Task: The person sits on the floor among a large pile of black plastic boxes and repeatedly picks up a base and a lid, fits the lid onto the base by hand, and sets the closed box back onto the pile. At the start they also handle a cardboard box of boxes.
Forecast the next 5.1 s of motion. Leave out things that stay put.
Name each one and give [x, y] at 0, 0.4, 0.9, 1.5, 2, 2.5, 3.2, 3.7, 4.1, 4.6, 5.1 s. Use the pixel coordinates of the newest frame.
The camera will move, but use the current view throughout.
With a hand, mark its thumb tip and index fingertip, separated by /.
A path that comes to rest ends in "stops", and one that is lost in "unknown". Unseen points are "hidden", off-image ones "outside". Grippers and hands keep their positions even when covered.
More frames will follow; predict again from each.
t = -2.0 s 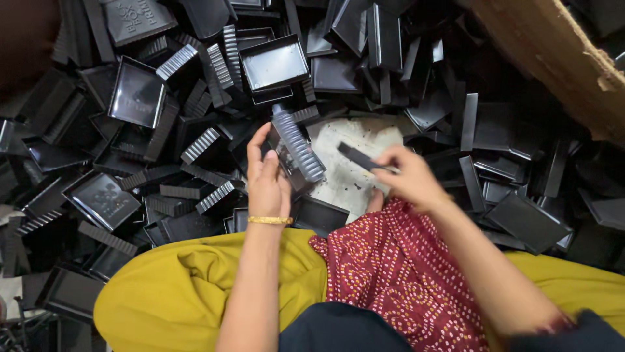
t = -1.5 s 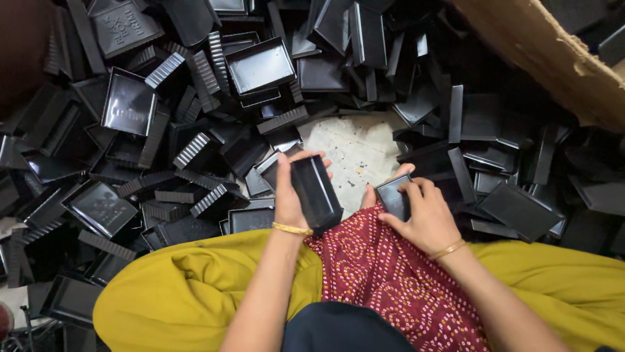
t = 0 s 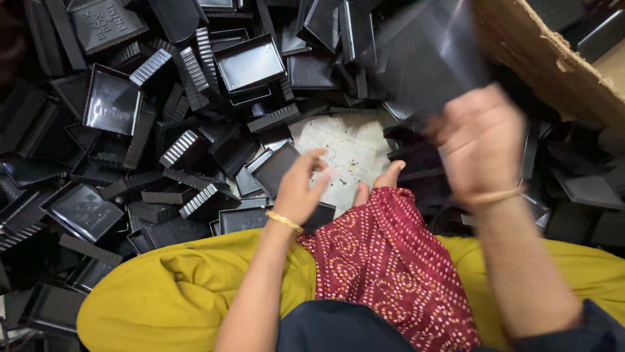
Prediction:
black ribbed plastic lid: [320, 215] [321, 189] [312, 165] [334, 194] [325, 182] [323, 194] hidden hidden hidden hidden hidden
black plastic box base: hidden hidden hidden [340, 161] [341, 177] [328, 189] hidden hidden hidden hidden hidden
black ribbed plastic lid: hidden hidden hidden hidden hidden hidden [214, 188] [279, 185] [314, 194] [320, 191] [314, 194]
black plastic box base: hidden hidden hidden hidden [333, 146] [333, 146] [321, 147] [350, 170] [324, 185] [324, 189] [313, 194]
left hand: [321, 177]/[321, 162] [313, 177]/[310, 165] [306, 162]/[302, 132] [310, 160]/[331, 151] [294, 156]/[319, 140] [311, 153]/[304, 159] [206, 196]/[207, 179] [268, 161]/[260, 140] [292, 157]/[306, 152] [286, 155]/[315, 152] [269, 151]/[291, 169]
right hand: [427, 117]/[439, 115] [363, 142]/[365, 130] [387, 163]/[403, 129] [370, 182]/[366, 152] [337, 210]/[349, 168] [348, 207]/[340, 185] [337, 148]/[320, 126] [368, 168]/[361, 168] [324, 200]/[335, 167] [324, 208]/[330, 182] [318, 218]/[328, 195]

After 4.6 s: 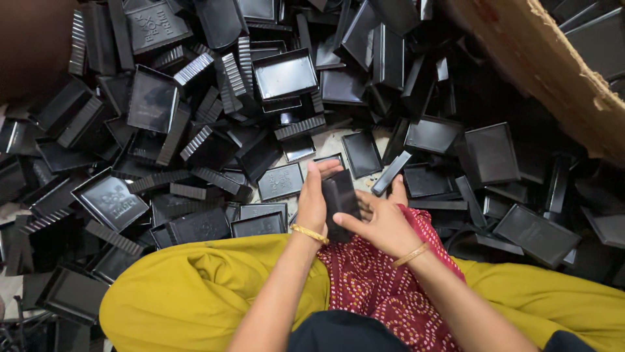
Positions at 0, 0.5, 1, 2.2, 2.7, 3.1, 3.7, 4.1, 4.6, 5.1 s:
black ribbed plastic lid: [280, 182] [280, 182] [282, 182] [327, 194] hidden hidden hidden hidden hidden hidden
black plastic box base: [332, 163] [332, 163] [332, 163] [332, 190] hidden hidden hidden hidden hidden hidden
black ribbed plastic lid: hidden hidden hidden hidden [295, 192] [320, 175] [322, 192] [336, 195] [334, 200] hidden
black plastic box base: [362, 154] [362, 154] [358, 145] [349, 147] [349, 147] [348, 153] [394, 198] [346, 192] [334, 200] hidden
left hand: [308, 165]/[336, 164] [294, 159]/[312, 179] [290, 190]/[293, 156] [287, 155]/[302, 168] [333, 176]/[322, 181] [312, 167]/[297, 149] [294, 158]/[313, 152] [317, 167]/[332, 156] [296, 158]/[303, 171] [307, 178]/[307, 172]
right hand: [341, 220]/[347, 195] [336, 230]/[346, 208] [336, 155]/[347, 136] [341, 220]/[346, 201] [480, 109]/[468, 104] [349, 162]/[351, 158] [386, 223]/[407, 187] [336, 224]/[353, 181] [350, 218]/[356, 198] [345, 204]/[345, 195]

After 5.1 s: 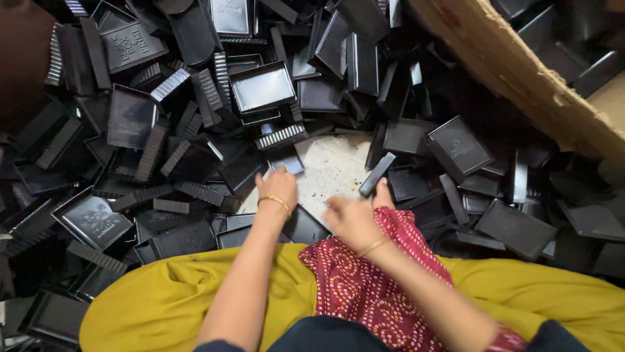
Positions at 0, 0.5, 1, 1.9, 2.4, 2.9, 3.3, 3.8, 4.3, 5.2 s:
black ribbed plastic lid: hidden [308, 169] [321, 199] [401, 98] hidden hidden hidden hidden hidden hidden
black plastic box base: hidden [369, 155] [333, 194] [401, 98] hidden hidden hidden hidden hidden hidden
black ribbed plastic lid: hidden hidden [300, 168] [307, 165] [326, 186] [308, 192] [313, 199] [323, 205] hidden hidden
black plastic box base: [377, 174] [377, 174] [377, 174] [377, 174] [370, 162] [327, 193] [325, 195] [323, 201] hidden hidden
left hand: [293, 186]/[293, 179] [270, 169]/[284, 150] [298, 172]/[322, 157] [315, 168]/[320, 171] [317, 182]/[310, 155] [287, 166]/[319, 159] [298, 173]/[318, 151] [285, 164]/[290, 178] [239, 155]/[238, 151] [318, 182]/[302, 151]
right hand: [330, 209]/[330, 201] [358, 183]/[375, 170] [323, 214]/[342, 179] [430, 147]/[442, 143] [382, 170]/[373, 156] [326, 214]/[336, 182] [333, 213]/[337, 186] [331, 223]/[343, 203] [343, 162]/[341, 158] [354, 204]/[359, 197]

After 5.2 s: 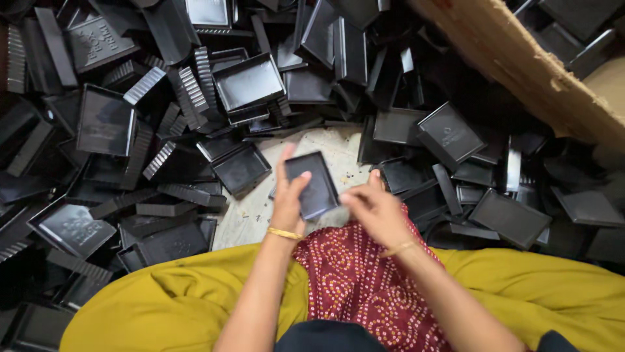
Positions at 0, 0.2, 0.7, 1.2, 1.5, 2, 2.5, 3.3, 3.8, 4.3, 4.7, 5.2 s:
black ribbed plastic lid: [311, 184] [299, 178] [353, 205] [338, 202] [340, 210] [527, 50] hidden hidden hidden hidden hidden hidden
black embossed box base: [450, 135] [450, 135] [390, 173] [349, 199] [344, 208] [530, 50] hidden hidden hidden hidden hidden hidden
black ribbed plastic lid: hidden hidden [293, 191] [293, 191] [293, 191] [301, 187] [333, 183] [331, 195] [340, 222] [568, 34] hidden hidden
black plastic box base: hidden hidden hidden hidden hidden hidden [391, 153] [341, 189] [341, 217] [560, 39] hidden hidden
left hand: [311, 177]/[293, 145] [290, 166]/[293, 139] [325, 172]/[353, 166] [315, 173]/[334, 166] [322, 169]/[313, 184] [323, 181]/[306, 156] [330, 185]/[318, 154] [312, 170]/[333, 156] [319, 167]/[329, 182] [303, 64]/[287, 50] [279, 129]/[269, 101] [314, 190]/[309, 163]
right hand: [348, 198]/[353, 191] [444, 138]/[463, 121] [412, 184]/[405, 182] [342, 224]/[360, 178] [357, 219]/[345, 205] [560, 115]/[544, 96] [409, 168]/[418, 143] [331, 212]/[349, 175] [353, 224]/[333, 233] [585, 97]/[547, 74] [415, 124]/[431, 106] [426, 171]/[441, 122]

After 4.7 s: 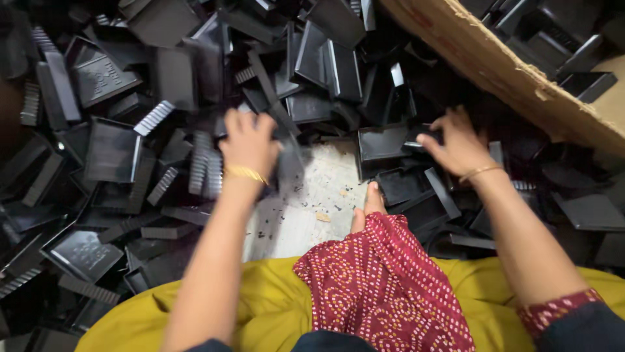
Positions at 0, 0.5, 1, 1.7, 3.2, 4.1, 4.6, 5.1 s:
black ribbed plastic lid: hidden [319, 206] [335, 198] [314, 223] hidden hidden hidden hidden
black plastic box base: hidden [435, 167] [403, 184] [336, 214] hidden hidden hidden hidden
black ribbed plastic lid: hidden hidden hidden hidden [303, 203] [319, 223] [308, 219] hidden
black plastic box base: hidden hidden hidden hidden [354, 159] [325, 220] [310, 217] hidden
left hand: [279, 150]/[268, 123] [314, 208]/[309, 182] [341, 199]/[322, 155] [301, 197]/[316, 174] [317, 210]/[307, 188] [295, 189]/[317, 186] [264, 182]/[277, 193] [284, 193]/[282, 187]
right hand: [413, 137]/[427, 119] [423, 185]/[436, 136] [395, 203]/[416, 166] [333, 239]/[348, 189] [359, 175]/[361, 143] [324, 229]/[319, 205] [322, 240]/[328, 216] [425, 104]/[404, 101]

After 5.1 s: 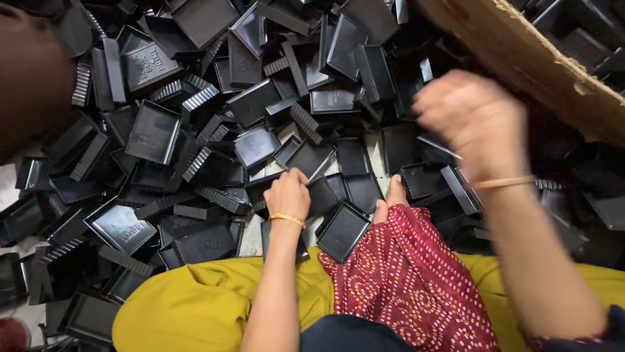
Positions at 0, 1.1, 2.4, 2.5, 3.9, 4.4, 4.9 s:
black ribbed plastic lid: [269, 190] [310, 221] [535, 52] hidden hidden hidden hidden
black plastic box base: hidden [397, 194] [535, 52] hidden hidden hidden hidden
black ribbed plastic lid: hidden hidden hidden hidden [344, 206] [353, 222] [429, 117]
black plastic box base: hidden hidden hidden hidden [370, 199] [357, 217] [429, 117]
left hand: [305, 186]/[304, 180] [323, 233]/[310, 207] [343, 199]/[334, 193] [340, 205]/[335, 194] [313, 177]/[343, 169] [321, 174]/[337, 186] [312, 170]/[316, 170]
right hand: [458, 96]/[436, 94] [396, 221]/[414, 192] [563, 89]/[544, 86] [532, 99]/[513, 102] [370, 215]/[379, 186] [370, 216]/[358, 215] [455, 148]/[475, 139]

